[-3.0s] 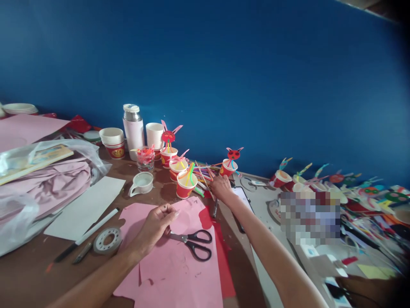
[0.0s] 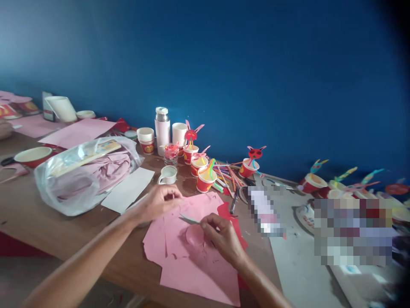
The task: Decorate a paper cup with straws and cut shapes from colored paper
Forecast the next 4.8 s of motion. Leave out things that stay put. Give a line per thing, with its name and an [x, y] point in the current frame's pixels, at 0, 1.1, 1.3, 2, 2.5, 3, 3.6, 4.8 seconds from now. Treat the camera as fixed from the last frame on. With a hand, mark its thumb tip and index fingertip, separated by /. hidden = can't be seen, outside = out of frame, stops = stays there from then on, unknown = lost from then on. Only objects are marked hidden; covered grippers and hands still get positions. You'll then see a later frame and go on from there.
black-handled scissors: [197, 223] [207, 227] [206, 226] [225, 217] [235, 211] [225, 219] [225, 234] [225, 234]
left hand: [182, 197]/[180, 199] [184, 196]/[187, 196] [194, 260]/[200, 247] [202, 254]/[206, 234] [201, 227]/[203, 224] [194, 206]/[199, 204] [193, 203]/[199, 201] [196, 210]/[201, 206]
right hand: [204, 224]/[203, 230] [211, 236]/[212, 228] [210, 237]/[212, 227] [230, 227]/[230, 221] [239, 223]/[240, 217] [229, 232]/[228, 224] [231, 204]/[228, 204] [213, 231]/[214, 229]

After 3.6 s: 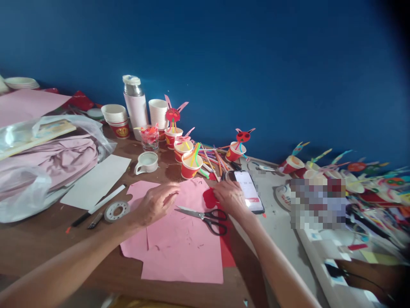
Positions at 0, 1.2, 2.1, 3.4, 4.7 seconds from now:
red paper sheet: [226, 250] [226, 250] [200, 192] [207, 189] [203, 184]
pink paper sheet with cut edges: [174, 234] [174, 234] [174, 238] [176, 229] [180, 218]
left hand: [176, 195]/[182, 192] [178, 201]/[185, 196] [186, 221]/[192, 215] [186, 218]/[193, 205] [149, 197]/[157, 192]
right hand: [217, 191]/[214, 190] [198, 220]/[199, 217] [210, 196]/[211, 192] [222, 192]/[216, 188] [227, 192]/[223, 189]

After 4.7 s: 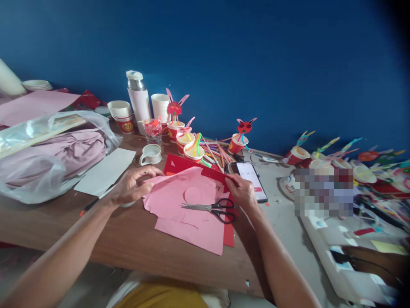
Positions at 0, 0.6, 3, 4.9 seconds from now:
red paper sheet: [205, 174] [195, 173] [198, 169] [275, 116]
pink paper sheet with cut edges: [183, 205] [186, 213] hidden [196, 236]
left hand: [153, 182]/[159, 178] [162, 195]/[171, 191] unknown
right hand: [228, 180]/[224, 177] [227, 180]/[223, 177] [233, 176]/[229, 173] [281, 166]/[282, 167]

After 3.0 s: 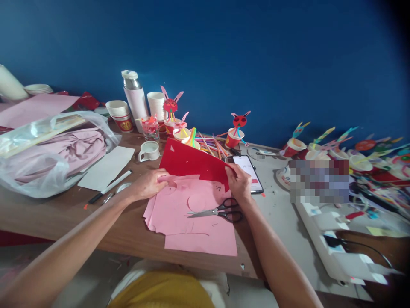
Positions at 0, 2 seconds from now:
red paper sheet: [194, 163] [266, 108]
right hand: [228, 168]/[224, 165] [272, 156]/[274, 157]

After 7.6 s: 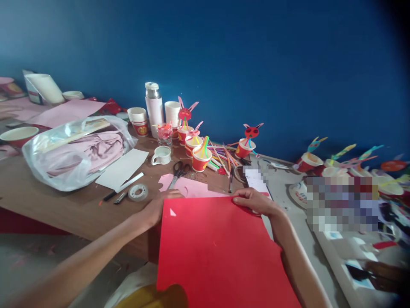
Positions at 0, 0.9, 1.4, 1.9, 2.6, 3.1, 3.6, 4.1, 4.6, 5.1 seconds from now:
red paper sheet: [221, 252] [210, 229] [207, 232] stops
pink paper sheet with cut edges: [189, 187] [164, 225] stops
pink paper circle: hidden [156, 190] [160, 194] hidden hidden hidden [194, 185] [196, 185] [216, 180] [215, 180]
left hand: [179, 200]/[182, 206] [156, 182]/[165, 181] [154, 177]/[162, 174] [169, 215]/[171, 195] [160, 196]/[169, 193] [192, 181]/[196, 180] [198, 208]/[200, 188] [196, 206]/[201, 186] [213, 194]/[222, 183] [184, 183]/[190, 182]
right hand: [233, 199]/[235, 204] [232, 194]/[233, 195] [215, 193]/[215, 196] [197, 205]/[198, 207] [197, 205]/[199, 208] [203, 199]/[203, 202] [205, 197]/[204, 200] [199, 207]/[199, 210] [196, 213]/[202, 215] [220, 171]/[222, 169]

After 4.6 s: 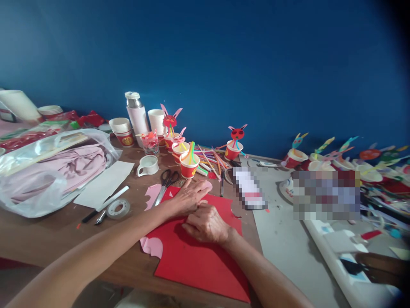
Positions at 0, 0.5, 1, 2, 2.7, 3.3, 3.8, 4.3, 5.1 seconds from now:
small white glue stick: hidden hidden hidden [158, 192] [149, 224] stops
left hand: [204, 201]/[212, 189] [170, 194]/[176, 193] [161, 188]/[167, 187] [160, 192]/[162, 191] [149, 226]/[157, 219] [151, 232]/[156, 226] [150, 232]/[157, 226] [150, 234]/[156, 228] [149, 230]/[154, 228]
right hand: [185, 225]/[192, 227] [209, 176]/[211, 174] [214, 173]/[216, 170] [168, 232]/[169, 232] [175, 237]/[169, 237] [173, 235]/[170, 235] [171, 235]/[169, 234] [166, 219]/[163, 218] [167, 197]/[167, 200]

